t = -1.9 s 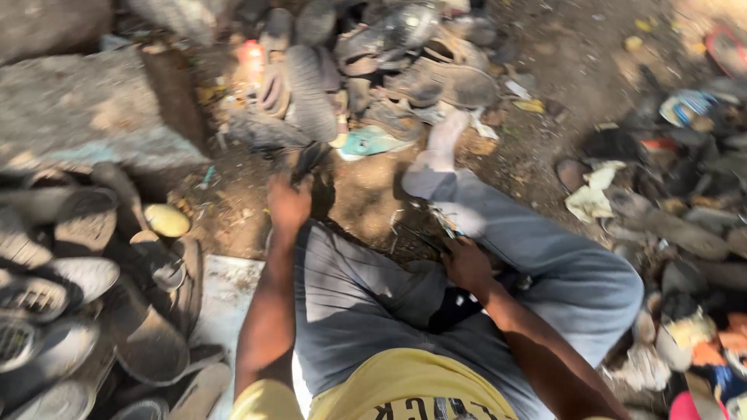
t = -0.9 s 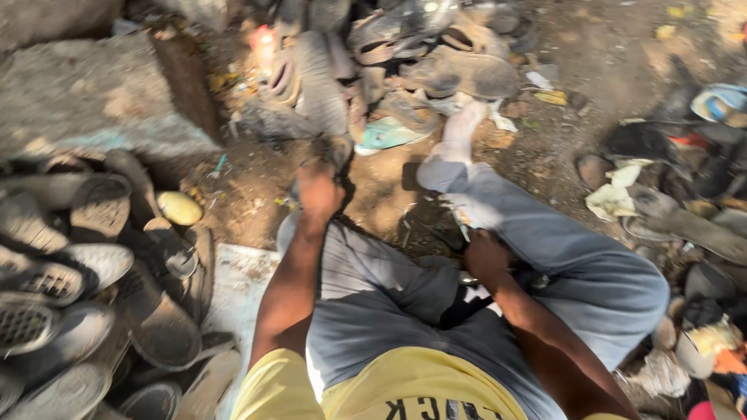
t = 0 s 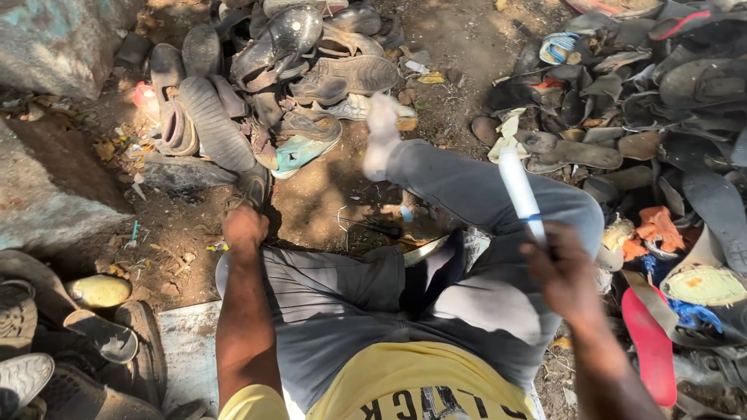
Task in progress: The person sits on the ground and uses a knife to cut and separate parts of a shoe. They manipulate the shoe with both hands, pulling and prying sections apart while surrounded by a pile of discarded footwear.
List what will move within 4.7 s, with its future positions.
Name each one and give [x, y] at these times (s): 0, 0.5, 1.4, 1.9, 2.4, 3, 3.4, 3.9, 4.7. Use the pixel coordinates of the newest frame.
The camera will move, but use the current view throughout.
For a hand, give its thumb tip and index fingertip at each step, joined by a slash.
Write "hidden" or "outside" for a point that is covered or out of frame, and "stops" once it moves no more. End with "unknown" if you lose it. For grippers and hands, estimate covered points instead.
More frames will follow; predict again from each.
blue-handled knife: [522, 196] hidden hidden hidden [521, 29] [408, 135] [392, 160] [378, 175] [365, 180]
dark leather shoe with black sole: [252, 190] [253, 199] [253, 199] [256, 189] [316, 140] [361, 156] [359, 170] [366, 153] [360, 148]
left hand: [263, 218]/[248, 214] [236, 236]/[228, 233] [282, 349]/[260, 339] [250, 203]/[244, 207] [314, 219]/[295, 215] [350, 186]/[348, 186] [352, 183]/[348, 180] [359, 186]/[361, 193] [356, 192]/[362, 190]
right hand: [527, 246]/[536, 228] [556, 200]/[559, 203] [503, 145]/[506, 143] [524, 126]/[526, 122] [513, 75]/[515, 68] [427, 148]/[428, 149] [408, 171]/[410, 164] [400, 184]/[404, 181] [387, 191]/[385, 182]

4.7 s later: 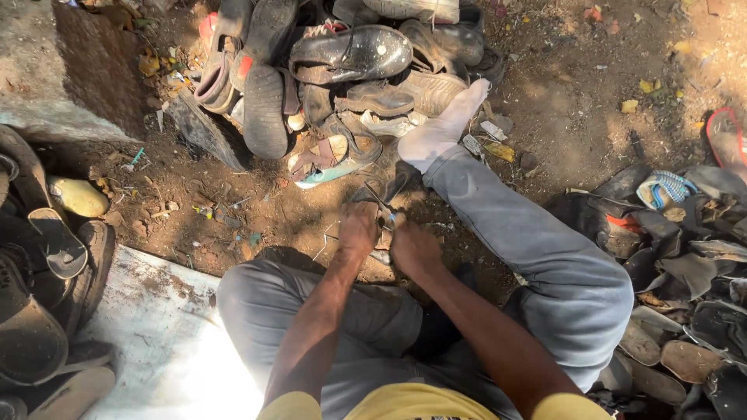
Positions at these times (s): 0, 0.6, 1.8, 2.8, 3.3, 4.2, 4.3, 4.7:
blue-handled knife: [383, 207] [385, 208] [384, 239] [388, 253] [390, 259] [439, 280] [445, 273] [455, 250]
dark leather shoe with black sole: [383, 187] [385, 187] [390, 193] [397, 188] [397, 185] [385, 203] [387, 197] [388, 191]
left hand: [368, 212]/[375, 213] [374, 205]/[376, 205] [385, 220]/[386, 215] [387, 207]/[389, 206] [365, 233]/[386, 230] [435, 237]/[432, 235] [434, 233]/[432, 229] [436, 240]/[429, 227]
right hand: [397, 229]/[402, 218] [400, 240]/[403, 236] [381, 246]/[380, 251] [376, 249]/[362, 259] [393, 273]/[391, 282] [439, 286]/[443, 292] [444, 280]/[448, 283] [453, 259]/[458, 258]

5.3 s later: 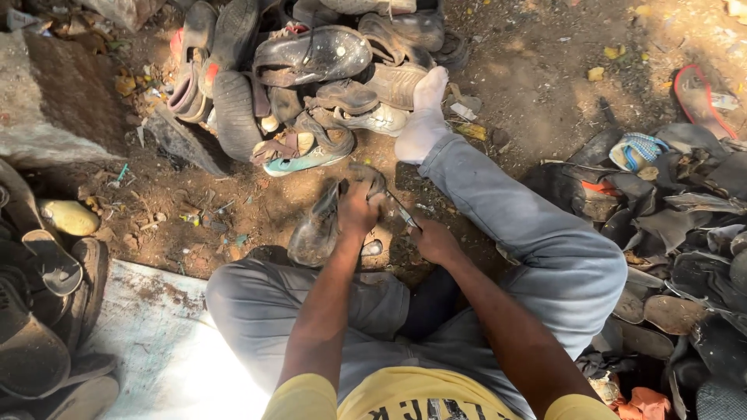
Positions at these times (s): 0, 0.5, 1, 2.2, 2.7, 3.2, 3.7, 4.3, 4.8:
blue-handled knife: [402, 211] [418, 209] [408, 205] [381, 227] [379, 228] [390, 219] [381, 235] [367, 241] [370, 235]
dark leather shoe with black sole: [330, 216] [344, 190] [340, 192] [341, 195] [341, 190] [352, 191] [357, 193] [363, 195] [357, 193]
left hand: [376, 196]/[371, 188] [388, 197]/[387, 180] [394, 192]/[395, 185] [369, 182]/[368, 170] [373, 182]/[375, 167] [378, 185]/[371, 185] [368, 179]/[368, 187] [351, 172]/[357, 175] [371, 212]/[353, 223]
right hand: [411, 227]/[415, 220] [420, 228]/[425, 221] [414, 219]/[415, 217] [379, 240]/[380, 231] [380, 247]/[383, 242] [391, 239]/[396, 235] [383, 245]/[385, 238] [371, 255]/[369, 251] [373, 245]/[370, 239]

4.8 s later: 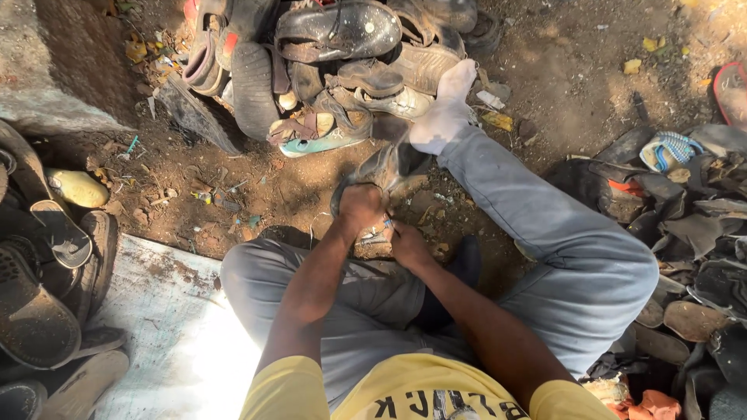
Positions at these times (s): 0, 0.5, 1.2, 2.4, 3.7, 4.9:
blue-handled knife: [389, 222] [390, 233] [370, 244] [360, 260] [395, 180] [386, 174]
left hand: [392, 198]/[373, 208] [384, 186]/[374, 201] [358, 177]/[363, 179] [355, 172]/[353, 168] [371, 156]/[370, 154] [358, 153]/[353, 158]
right hand: [391, 232]/[388, 226] [393, 250]/[394, 240] [363, 265]/[363, 270] [353, 244]/[352, 247] [396, 198]/[399, 180] [395, 199]/[397, 185]

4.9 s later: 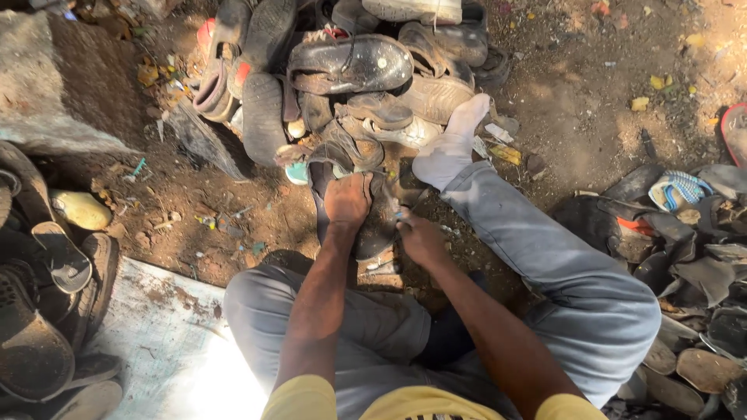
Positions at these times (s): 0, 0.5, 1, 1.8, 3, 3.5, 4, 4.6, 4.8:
blue-handled knife: [393, 204] [370, 236] [361, 261] [354, 260] [394, 233] [398, 239] [397, 236] [426, 215] [436, 212]
dark leather shoe with black sole: [376, 213] [380, 217] [378, 226] [370, 237] [373, 217] [386, 215] [386, 215] [376, 226] [250, 244]
dark leather shoe upper: hidden hidden [324, 190] [278, 239] [313, 211] [320, 151] hidden hidden hidden
left hand: [366, 184]/[361, 188] [349, 176]/[342, 189] [311, 181]/[304, 189] [225, 220]/[232, 228] [355, 219]/[355, 191] [327, 189]/[324, 168] [505, 272]/[498, 241] [342, 232]/[345, 233] [205, 291]/[216, 269]
right hand: [402, 230]/[404, 215] [381, 260]/[382, 242] [370, 280]/[367, 257] [368, 283]/[364, 270] [407, 256]/[407, 236] [411, 266]/[408, 249] [415, 262]/[413, 250] [429, 241]/[434, 221] [437, 239]/[440, 220]

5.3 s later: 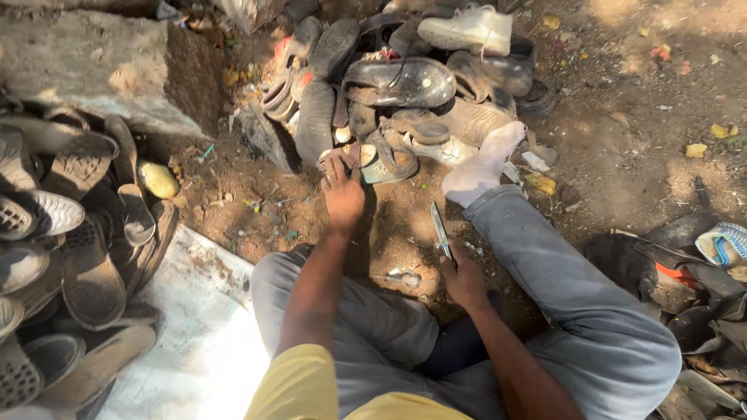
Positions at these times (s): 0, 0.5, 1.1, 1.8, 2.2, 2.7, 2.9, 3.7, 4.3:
blue-handled knife: [441, 232] [445, 221] [405, 250] [502, 190] [541, 156] [458, 193] [437, 221] [436, 230] hidden
teal shoe: [383, 168] [351, 185] [384, 212] [409, 222] [412, 216] [429, 204] [421, 192] [433, 200] [434, 200]
small brown strapped sandal: [349, 156] [346, 169] [341, 188] stops
left hand: [356, 184]/[353, 169] [340, 202]/[330, 198] [368, 247]/[368, 231] [390, 252]/[392, 238] [393, 246]/[391, 237] [408, 225]/[406, 225] [411, 221]/[407, 217] [417, 223]/[419, 216] [409, 231]/[417, 224]
right hand: [443, 255]/[450, 236] [444, 248]/[446, 233] [405, 286]/[414, 263] [475, 212]/[491, 212] [523, 174]/[543, 175] [456, 225]/[456, 226] [445, 245]/[453, 240] [445, 253]/[450, 242] [436, 243]/[440, 221]

